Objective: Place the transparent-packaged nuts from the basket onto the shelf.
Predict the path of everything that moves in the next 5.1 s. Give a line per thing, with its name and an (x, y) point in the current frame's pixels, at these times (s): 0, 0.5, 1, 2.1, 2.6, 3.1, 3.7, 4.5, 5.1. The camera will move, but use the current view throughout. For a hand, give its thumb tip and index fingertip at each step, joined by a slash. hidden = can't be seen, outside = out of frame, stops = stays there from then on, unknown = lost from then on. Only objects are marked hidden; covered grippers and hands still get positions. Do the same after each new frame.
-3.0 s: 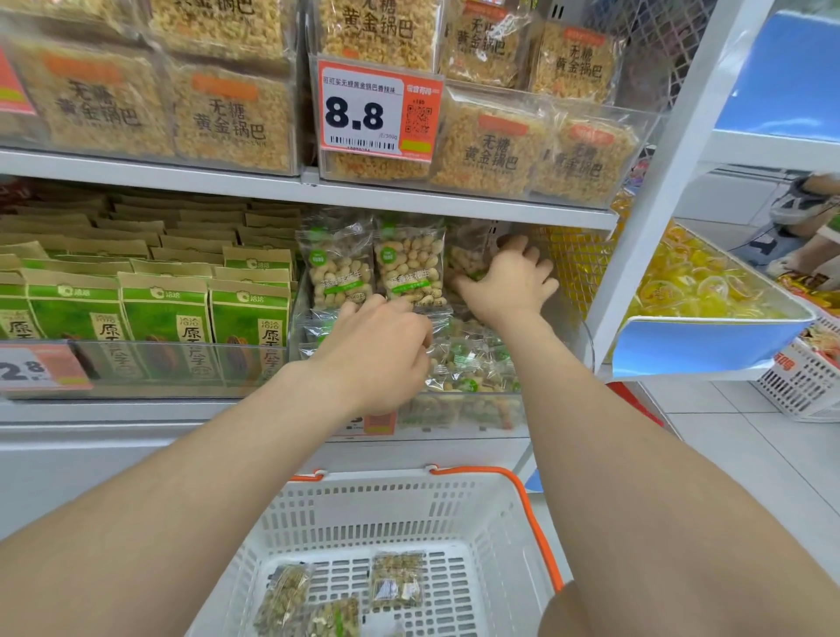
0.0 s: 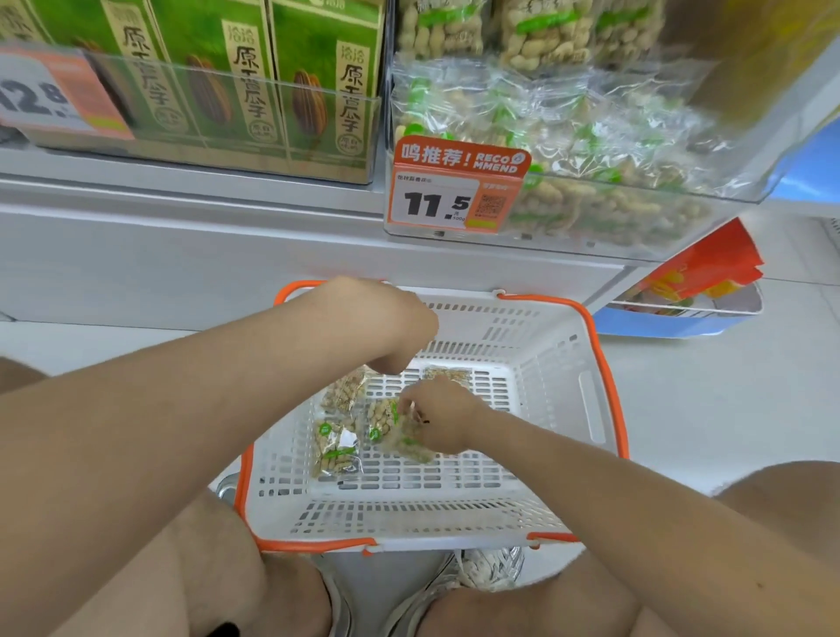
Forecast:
clear bag of peanuts with green label: (398, 428) (439, 277) outside (643, 5) (650, 4) stops
clear bag of peanuts with green label: (336, 447) (336, 447) (336, 447) (336, 447) (336, 447) (336, 447) (348, 452) (399, 416) (423, 212)
left hand: (379, 350)/(395, 345) (420, 332)/(401, 294) (590, 23)/outside (579, 141)/(534, 126) (573, 185)/(505, 210) (349, 392)/(344, 409) (330, 456)/(350, 427) (385, 399)/(394, 396) (465, 145)/(451, 85)
right hand: (421, 424)/(405, 415) (468, 283)/(483, 247) (592, 38)/outside outside/(692, 2) (622, 111)/(594, 125) (464, 364)/(461, 377) (425, 370)/(417, 377) (434, 370)/(431, 378) (450, 105)/(487, 139)

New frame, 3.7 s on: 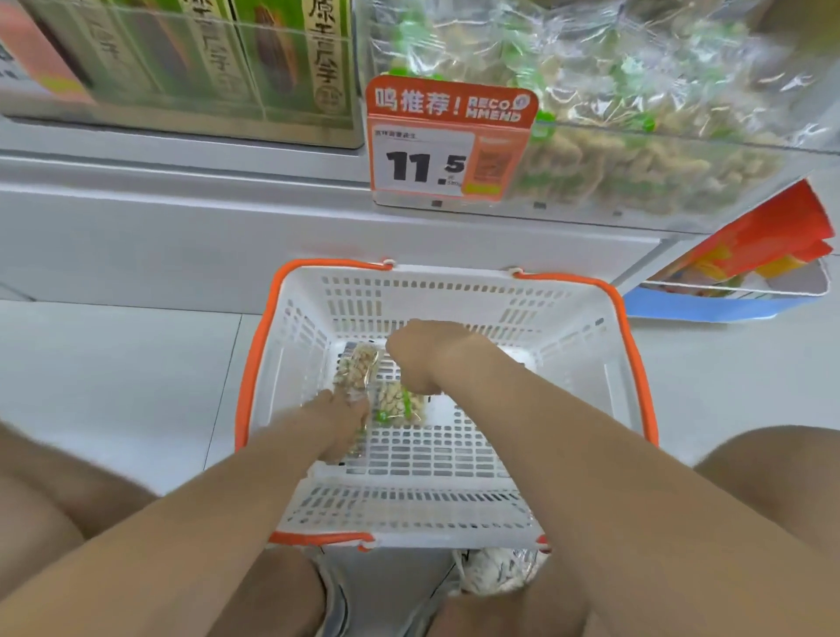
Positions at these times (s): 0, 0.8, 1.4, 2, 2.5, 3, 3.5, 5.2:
clear bag of peanuts with green label: (352, 439) (397, 406) (392, 171) outside outside outside outside outside
clear bag of peanuts with green label: (399, 405) (399, 405) (399, 405) (399, 405) (399, 405) (399, 405) (399, 405) (346, 342)
left hand: (333, 442)/(355, 413) (383, 388)/(392, 385) (429, 72)/outside outside outside outside (361, 301)/(315, 309) (336, 291)/(367, 280)
right hand: (426, 358)/(417, 365) (430, 359)/(426, 368) (416, 24)/(466, 70) outside outside outside (448, 233)/(503, 269) (342, 358)/(354, 325)

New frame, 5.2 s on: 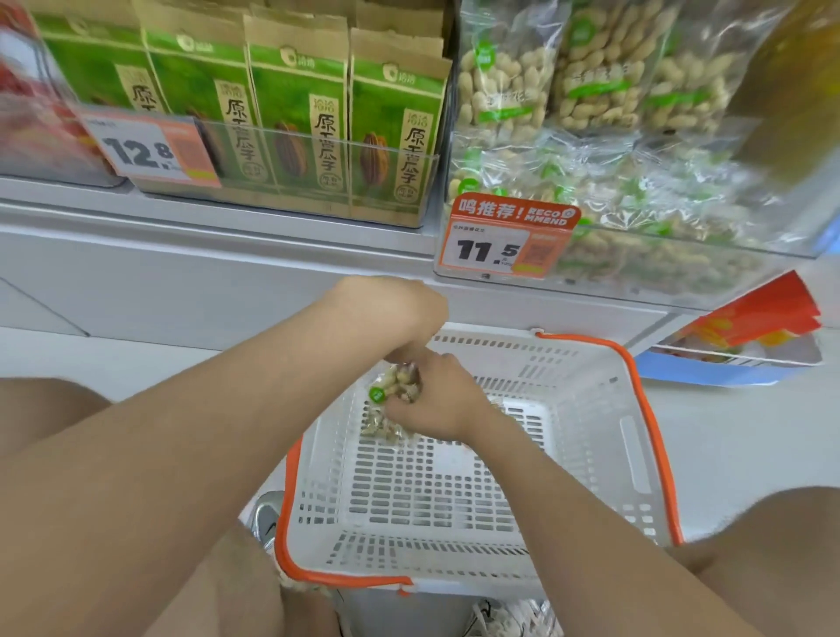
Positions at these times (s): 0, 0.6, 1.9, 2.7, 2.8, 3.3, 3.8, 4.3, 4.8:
clear bag of peanuts with green label: (395, 386) (560, 170) (580, 92) (579, 81) stops
clear bag of peanuts with green label: (494, 423) (494, 423) (494, 423) (494, 423) (494, 423) (494, 423) (481, 422) (447, 439) (444, 406)
left hand: (393, 341)/(416, 332) (522, 168)/(497, 188) (574, 157)/(541, 134) (571, 248)/(530, 251) (544, 318)/(517, 315) (469, 381)/(473, 387) (446, 390)/(448, 394) (429, 381)/(444, 385) (408, 413)/(453, 350)
right hand: (390, 401)/(399, 371) (551, 156)/(608, 123) (631, 65)/(665, 57) (627, 254)/(615, 286) (604, 320)/(592, 346) (529, 394)/(530, 401) (495, 460)/(469, 419) (443, 446)/(455, 435) (452, 392)/(440, 390)

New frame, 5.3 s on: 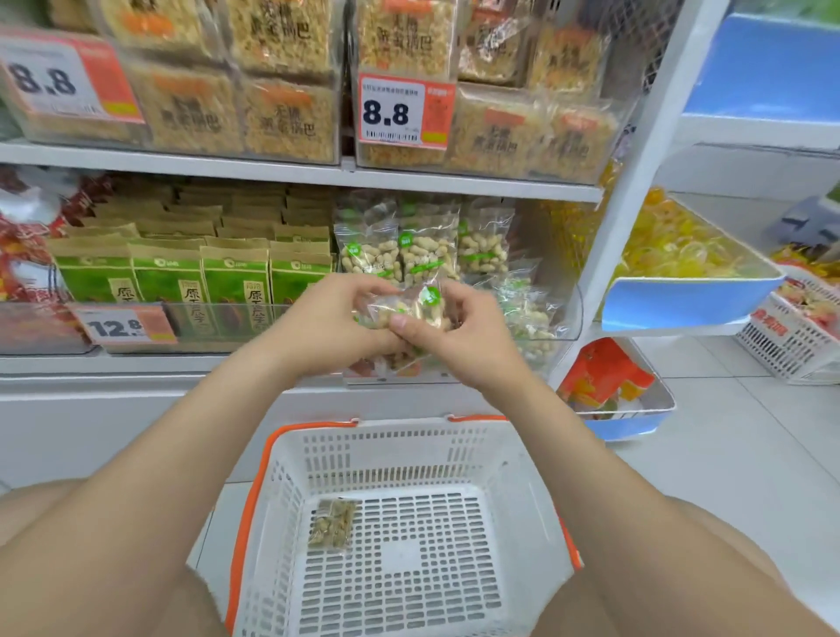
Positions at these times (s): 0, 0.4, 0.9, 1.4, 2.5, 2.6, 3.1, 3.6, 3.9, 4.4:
clear bag of peanuts with green label: (411, 315) (430, 245) (474, 241) (503, 245) (480, 249) (481, 247) (491, 247) stops
left hand: (412, 342)/(409, 296) (445, 274)/(416, 266) (485, 275)/(456, 270) (455, 304)/(445, 265) (469, 295)/(454, 239) (468, 292)/(451, 241) (423, 329)/(398, 340) (316, 457)/(304, 450) (305, 452)/(304, 447) (304, 460)/(313, 454)
right hand: (391, 316)/(424, 320) (417, 239)/(454, 231) (458, 212)/(474, 231) (515, 249)/(527, 241) (478, 247)/(528, 229) (474, 245)/(523, 233) (457, 286)/(443, 294) (366, 441)/(369, 451) (342, 491)/(342, 493) (337, 564)/(320, 528)

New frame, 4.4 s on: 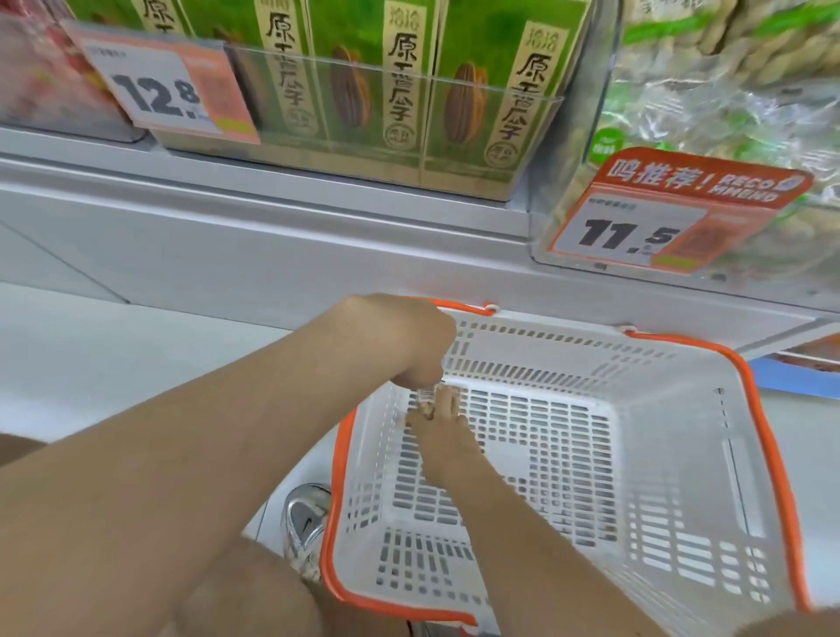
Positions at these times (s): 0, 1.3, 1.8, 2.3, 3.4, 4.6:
clear bag of peanuts with green label: (437, 402) outside outside outside outside outside
left hand: (431, 358)/(439, 347) outside outside (816, 25)/outside outside outside
right hand: (439, 458)/(422, 413) outside outside outside outside outside

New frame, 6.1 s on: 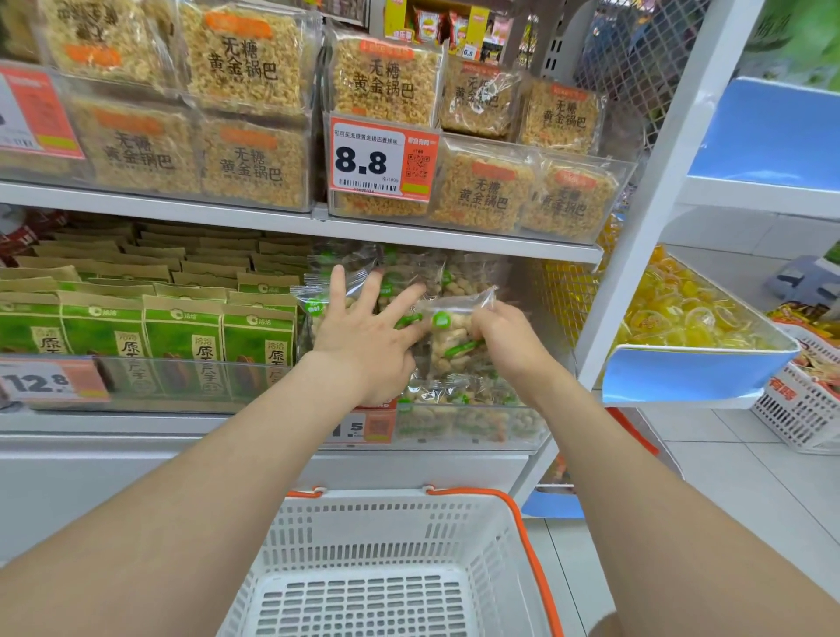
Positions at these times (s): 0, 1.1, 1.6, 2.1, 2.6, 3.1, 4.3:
clear bag of peanuts with green label: (458, 336) (458, 303) (463, 297) (462, 304) (477, 310) stops
left hand: (418, 341)/(431, 312) (414, 316)/(413, 268) (412, 316)/(415, 268) (409, 328)/(411, 276) (415, 384)/(416, 396) (420, 368)/(425, 361) (361, 388)/(383, 384)
right hand: (472, 321)/(481, 327) (455, 323)/(469, 266) (467, 320)/(477, 277) (467, 317)/(474, 276) (473, 356)/(504, 347) (461, 367)/(506, 347) (463, 397)/(453, 392)

